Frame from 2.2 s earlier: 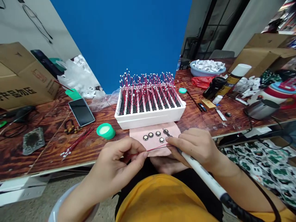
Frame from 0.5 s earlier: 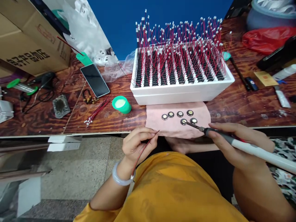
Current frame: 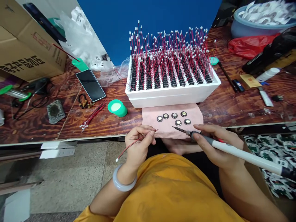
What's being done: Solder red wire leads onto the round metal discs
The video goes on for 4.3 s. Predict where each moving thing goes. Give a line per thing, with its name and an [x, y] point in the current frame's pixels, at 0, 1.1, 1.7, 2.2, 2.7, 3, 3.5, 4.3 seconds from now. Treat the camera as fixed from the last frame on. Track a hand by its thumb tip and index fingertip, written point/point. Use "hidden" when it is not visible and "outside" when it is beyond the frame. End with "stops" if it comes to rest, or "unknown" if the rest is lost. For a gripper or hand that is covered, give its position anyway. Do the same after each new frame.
white soldering iron: [224, 147] [232, 131] [234, 154] [239, 153] [231, 150] [227, 148] [218, 152] [206, 154]
red wire lead with white plug: [135, 142] [131, 134] [165, 158] [161, 148] [145, 134] [142, 136] [157, 154] [164, 158]
left hand: [154, 132]/[150, 134] [153, 125]/[147, 122] [185, 146]/[186, 148] [179, 139]/[177, 140] [165, 131]/[160, 132] [160, 130]/[155, 129] [176, 145]/[177, 144] [181, 151]/[184, 149]
right hand: [195, 134]/[197, 126] [225, 123]/[219, 112] [207, 142]/[216, 130] [214, 141]/[223, 132] [209, 138]/[216, 128] [205, 138]/[211, 129] [199, 144]/[205, 136] [188, 143]/[188, 140]

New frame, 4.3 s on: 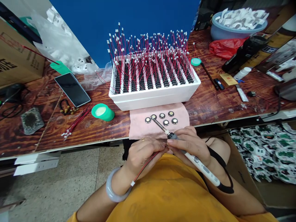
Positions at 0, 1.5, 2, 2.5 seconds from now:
white soldering iron: [186, 154] hidden hidden [173, 119]
red wire lead with white plug: [147, 162] [150, 139] stops
left hand: [165, 152]/[167, 150] [150, 132]/[150, 131] stops

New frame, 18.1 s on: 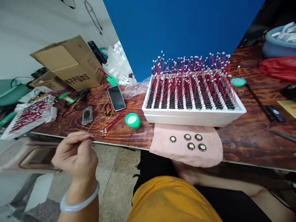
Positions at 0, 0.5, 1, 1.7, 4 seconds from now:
white soldering iron: hidden [230, 198] [203, 184] [200, 180] hidden
red wire lead with white plug: [90, 131] [153, 152] [142, 159] [135, 158] [123, 123]
left hand: [89, 138]/[85, 138] [128, 152]/[128, 155] [125, 188]/[96, 142] [159, 157]/[160, 161] [140, 126]/[137, 122]

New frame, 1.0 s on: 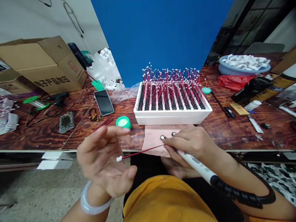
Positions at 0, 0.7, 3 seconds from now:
red wire lead with white plug: [141, 152] [136, 151] [121, 122]
left hand: [135, 164]/[110, 130] [156, 147]/[158, 148] [137, 125]/[133, 122]

